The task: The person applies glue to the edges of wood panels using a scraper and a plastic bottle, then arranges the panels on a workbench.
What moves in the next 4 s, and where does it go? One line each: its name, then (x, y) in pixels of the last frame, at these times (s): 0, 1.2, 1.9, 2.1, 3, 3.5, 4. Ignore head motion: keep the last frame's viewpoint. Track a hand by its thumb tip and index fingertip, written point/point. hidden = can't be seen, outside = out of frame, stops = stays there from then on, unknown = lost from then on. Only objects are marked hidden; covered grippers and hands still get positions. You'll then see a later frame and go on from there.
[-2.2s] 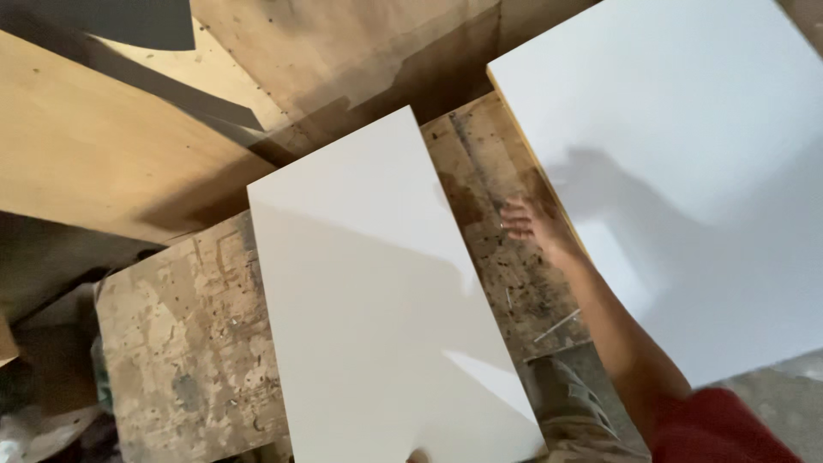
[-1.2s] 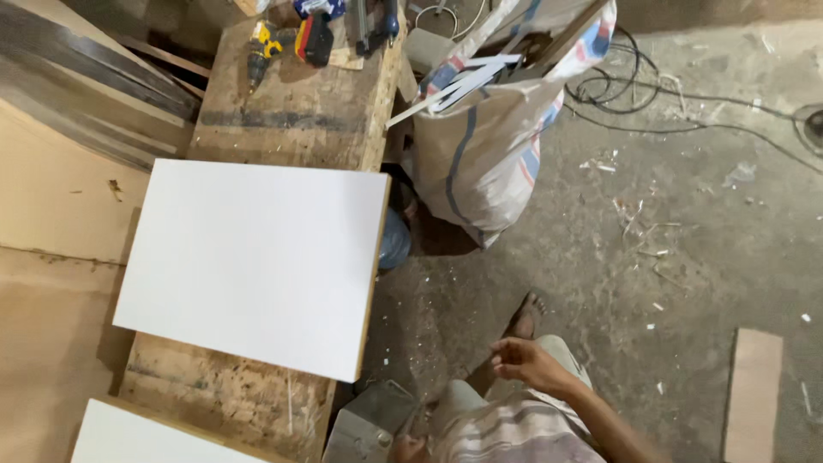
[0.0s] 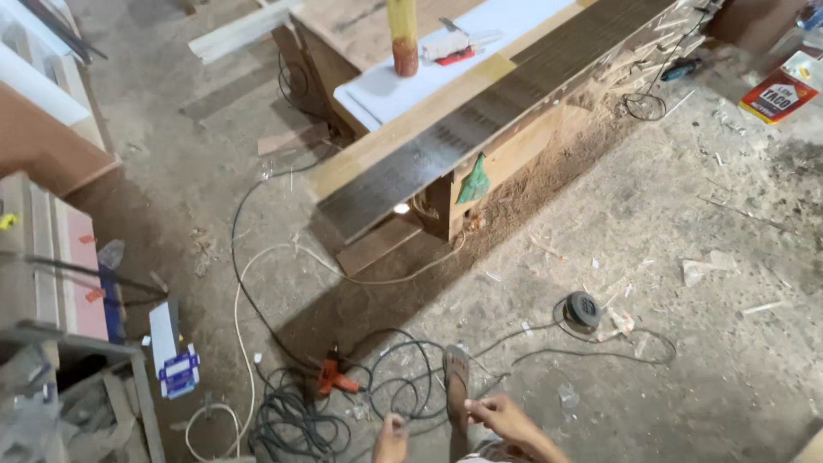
plastic bottle of yellow glue: (404, 33) (399, 41) (481, 135) (551, 207) outside hidden hidden
dark flat glue scraper: hidden (388, 61) (389, 190) (436, 238) outside outside hidden
left hand: (405, 428)/(406, 428) (410, 94)/(383, 94) (503, 206)/(481, 207) (536, 257)/(498, 258) outside unknown
right hand: (467, 405)/(470, 424) (438, 46)/(430, 56) (439, 107)/(394, 116) (448, 231)/(454, 229) outside outside unknown

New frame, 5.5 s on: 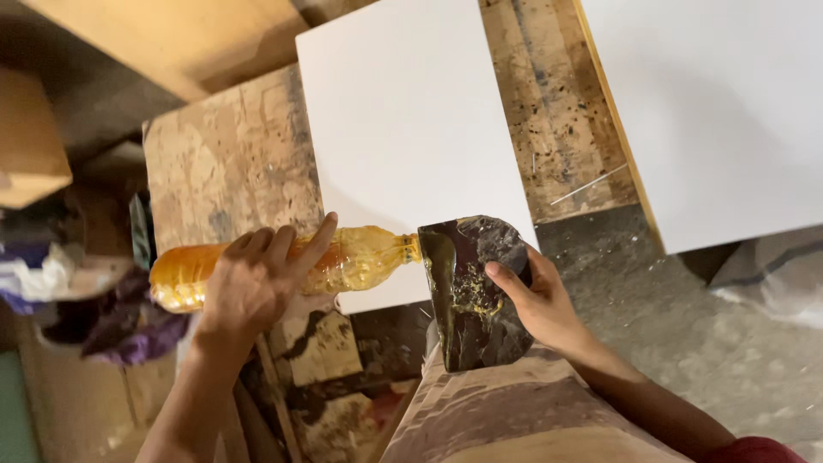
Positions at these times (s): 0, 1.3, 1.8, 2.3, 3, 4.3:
plastic bottle of yellow glue: (285, 268) (213, 276) (259, 309) (281, 344) (256, 265) (248, 246)
dark flat glue scraper: (476, 292) (392, 339) (427, 343) (418, 324) (271, 350) (346, 335)
left hand: (332, 290)/(328, 227) (261, 314)/(267, 253) (296, 346)/(297, 293) (297, 389)/(285, 331) (243, 312)/(196, 258) (283, 295)/(244, 276)
right hand: (504, 277)/(501, 270) (422, 323)/(423, 330) (444, 321)/(444, 319) (426, 302)/(438, 285) (254, 321)/(298, 296) (356, 337)/(351, 342)

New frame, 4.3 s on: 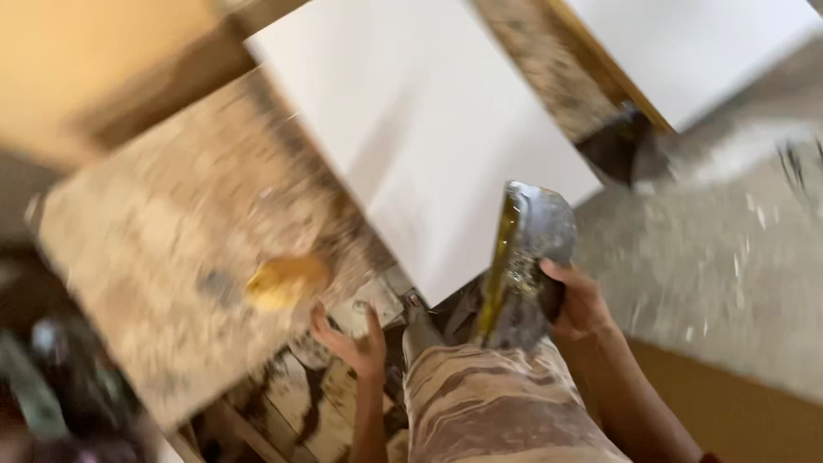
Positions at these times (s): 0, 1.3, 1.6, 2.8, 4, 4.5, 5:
dark flat glue scraper: (527, 268) (599, 218) (635, 209) (596, 228) (570, 266) (551, 256) (555, 258)
left hand: (375, 298)/(320, 297) (576, 191)/(579, 166) stops
right hand: (544, 260)/(538, 270) (603, 230)/(596, 220) (634, 215)/(632, 213) (599, 238)/(591, 235) (572, 271)/(565, 268) (554, 270)/(545, 263) (561, 271)/(552, 267)

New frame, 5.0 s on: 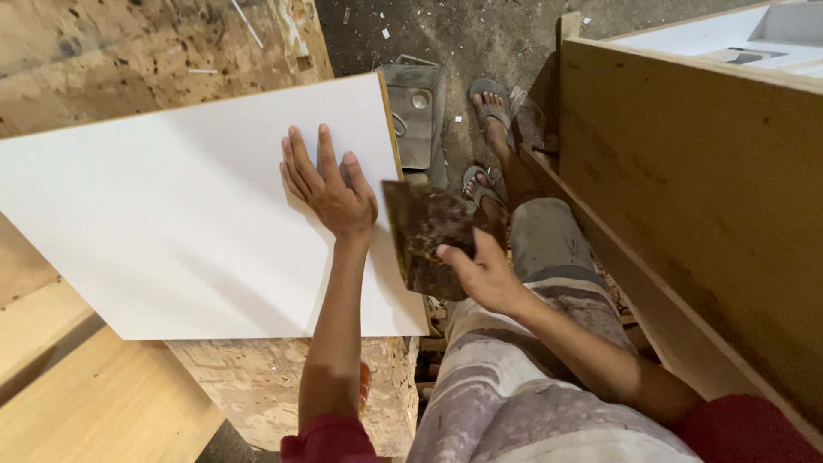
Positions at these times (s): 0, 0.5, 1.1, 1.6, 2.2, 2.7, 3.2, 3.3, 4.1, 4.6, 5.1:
dark flat glue scraper: (428, 239) (414, 289) (440, 271) (432, 292) (458, 310) (434, 338) (457, 317) (451, 318) (522, 245) (472, 118) (425, 145)
left hand: (348, 156)/(323, 128) (360, 248)/(350, 225) (360, 249)/(353, 225) (360, 251)/(354, 227) (366, 249)/(356, 227) (363, 253)/(355, 230) (363, 250)/(354, 229) (363, 251)/(354, 229) (366, 254)/(353, 234) (373, 251)/(355, 229) (371, 250)/(353, 228)
right hand: (447, 249)/(438, 250) (408, 322)/(414, 266) (454, 285)/(442, 283) (435, 303)/(427, 300) (462, 319)/(454, 314) (444, 340)/(454, 351) (459, 324)/(465, 332) (456, 323)/(457, 325) (550, 259)/(528, 252) (496, 170)/(460, 117) (463, 169)/(424, 166)

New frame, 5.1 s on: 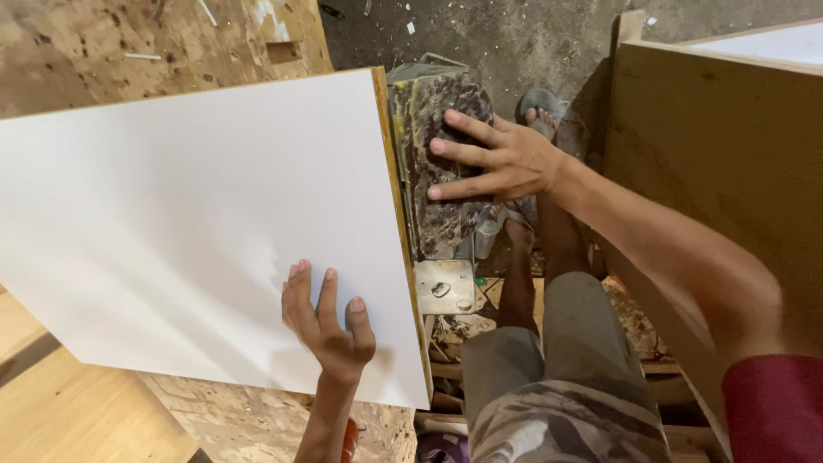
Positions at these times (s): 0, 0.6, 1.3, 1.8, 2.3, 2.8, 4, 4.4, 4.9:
dark flat glue scraper: (440, 161) (432, 164) (438, 247) (435, 245) (450, 272) (445, 296) (452, 352) (451, 330) (556, 308)
left hand: (354, 302)/(331, 269) (349, 299)/(329, 272) (354, 308)/(330, 274) (353, 305)/(329, 269) (354, 302)/(330, 268) (355, 305)/(329, 269) (348, 308)/(328, 275) (348, 304)/(327, 269) (334, 320)/(315, 286)
right hand: (488, 196)/(436, 188) (455, 165)/(420, 191) (484, 270)/(435, 260) (474, 270)/(427, 262) (485, 303)/(440, 284) (484, 319)/(437, 312) (464, 350)/(446, 371) (472, 332)/(445, 342) (560, 327)/(550, 340)

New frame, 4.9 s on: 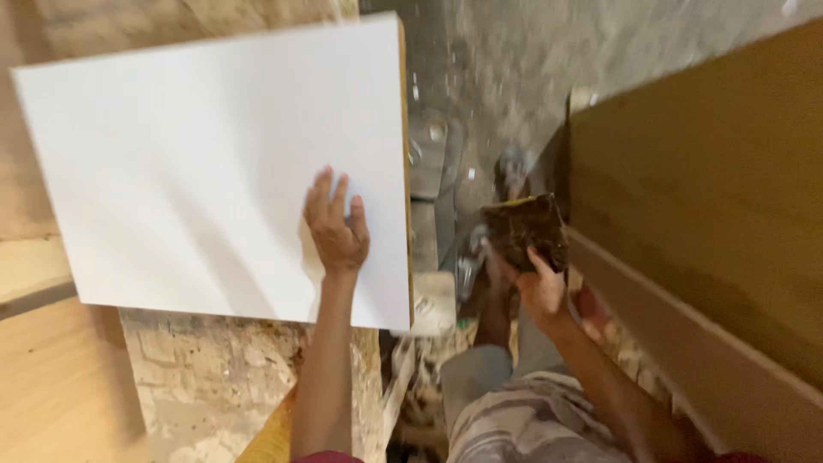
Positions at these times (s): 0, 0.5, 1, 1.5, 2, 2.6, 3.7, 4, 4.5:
plastic bottle of yellow glue: (270, 435) (270, 435) (297, 401) (368, 279) (368, 44) outside outside outside outside
dark flat glue scraper: (525, 233) (423, 291) (367, 303) (229, 52) hidden hidden outside hidden outside
left hand: (356, 200)/(345, 177) outside/(338, 436) outside (343, 359)/(237, 328) outside outside outside outside outside
right hand: (528, 250)/(521, 262) (461, 283)/(469, 311) (439, 325)/(388, 318) (272, 114)/(246, 62) unknown

